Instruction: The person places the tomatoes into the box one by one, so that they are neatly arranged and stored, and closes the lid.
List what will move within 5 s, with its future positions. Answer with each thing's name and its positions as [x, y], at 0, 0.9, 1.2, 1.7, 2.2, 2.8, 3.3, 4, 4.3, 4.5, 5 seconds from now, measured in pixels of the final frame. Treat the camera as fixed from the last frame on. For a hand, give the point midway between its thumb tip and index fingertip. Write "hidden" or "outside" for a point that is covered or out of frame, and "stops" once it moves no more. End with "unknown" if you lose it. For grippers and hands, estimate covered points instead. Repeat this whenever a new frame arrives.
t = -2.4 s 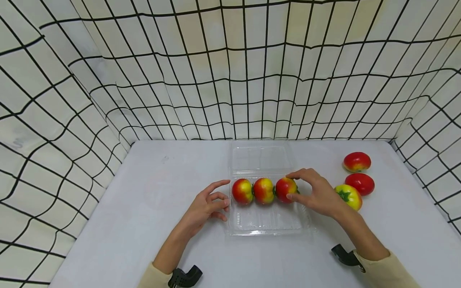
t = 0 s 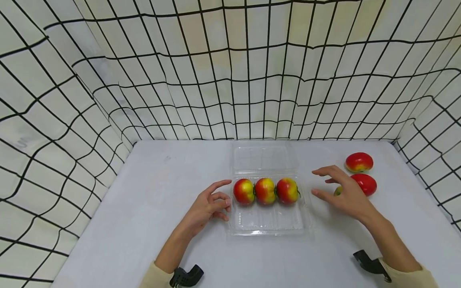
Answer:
red and yellow tomato: [346, 197] [346, 197] [346, 197] [346, 197] [348, 198] [347, 201] [339, 194] [324, 185] [316, 185] stops
right hand: [302, 182] [319, 183] [326, 185] [334, 190] [330, 197] [327, 201] [322, 192] [310, 181] [305, 181] stops

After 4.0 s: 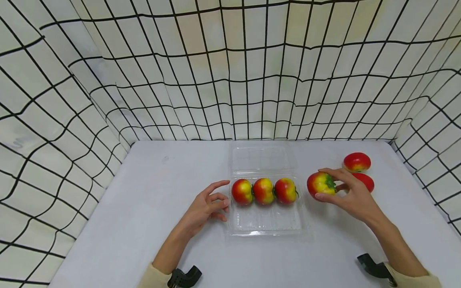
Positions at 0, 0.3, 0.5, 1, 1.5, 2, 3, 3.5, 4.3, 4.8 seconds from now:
red and yellow tomato: [321, 186] [314, 185] [312, 185] [311, 184] [308, 185] [299, 188] [281, 193] [270, 198] [257, 207] [251, 211]
right hand: [308, 181] [303, 181] [302, 181] [301, 180] [298, 182] [290, 184] [273, 190] [263, 195] [249, 205] [242, 210]

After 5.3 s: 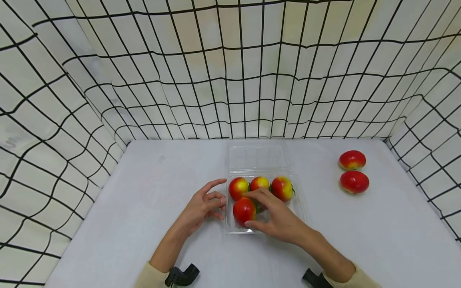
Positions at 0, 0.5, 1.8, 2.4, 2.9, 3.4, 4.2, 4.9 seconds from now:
right hand: [235, 211] [233, 212] [229, 213] [241, 205] [259, 192] [269, 187] [294, 174] [311, 170]

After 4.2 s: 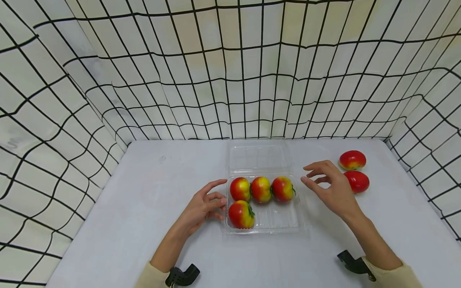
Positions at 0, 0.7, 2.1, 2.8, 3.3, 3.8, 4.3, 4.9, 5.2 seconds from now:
red and yellow tomato: [355, 182] [355, 182] [355, 182] [354, 181] [350, 180] [348, 176] [337, 177] [330, 177] [326, 177]
right hand: [294, 174] [311, 170] [340, 170] [340, 181] [338, 178] [332, 173] [323, 174] [317, 175] [312, 175]

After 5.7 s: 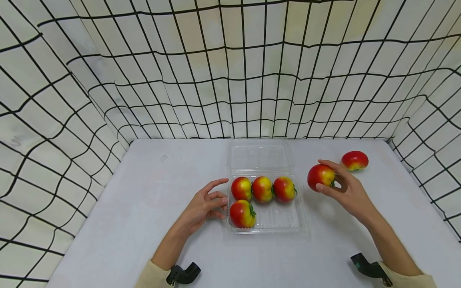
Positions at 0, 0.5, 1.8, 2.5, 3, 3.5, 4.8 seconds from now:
red and yellow tomato: [321, 178] [313, 179] [289, 195] [279, 203] [275, 206] [272, 208] [267, 213]
right hand: [308, 174] [303, 175] [281, 192] [270, 201] [266, 204] [263, 207] [258, 209]

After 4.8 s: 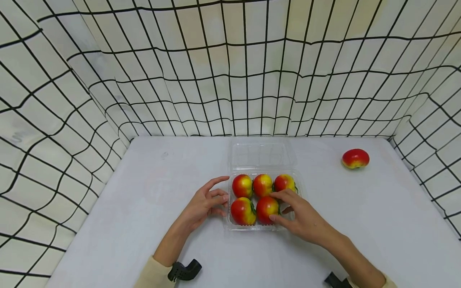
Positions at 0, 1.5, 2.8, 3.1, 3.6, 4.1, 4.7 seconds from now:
right hand: [259, 206] [259, 209] [269, 197] [280, 187] [296, 174] [304, 170] [315, 165]

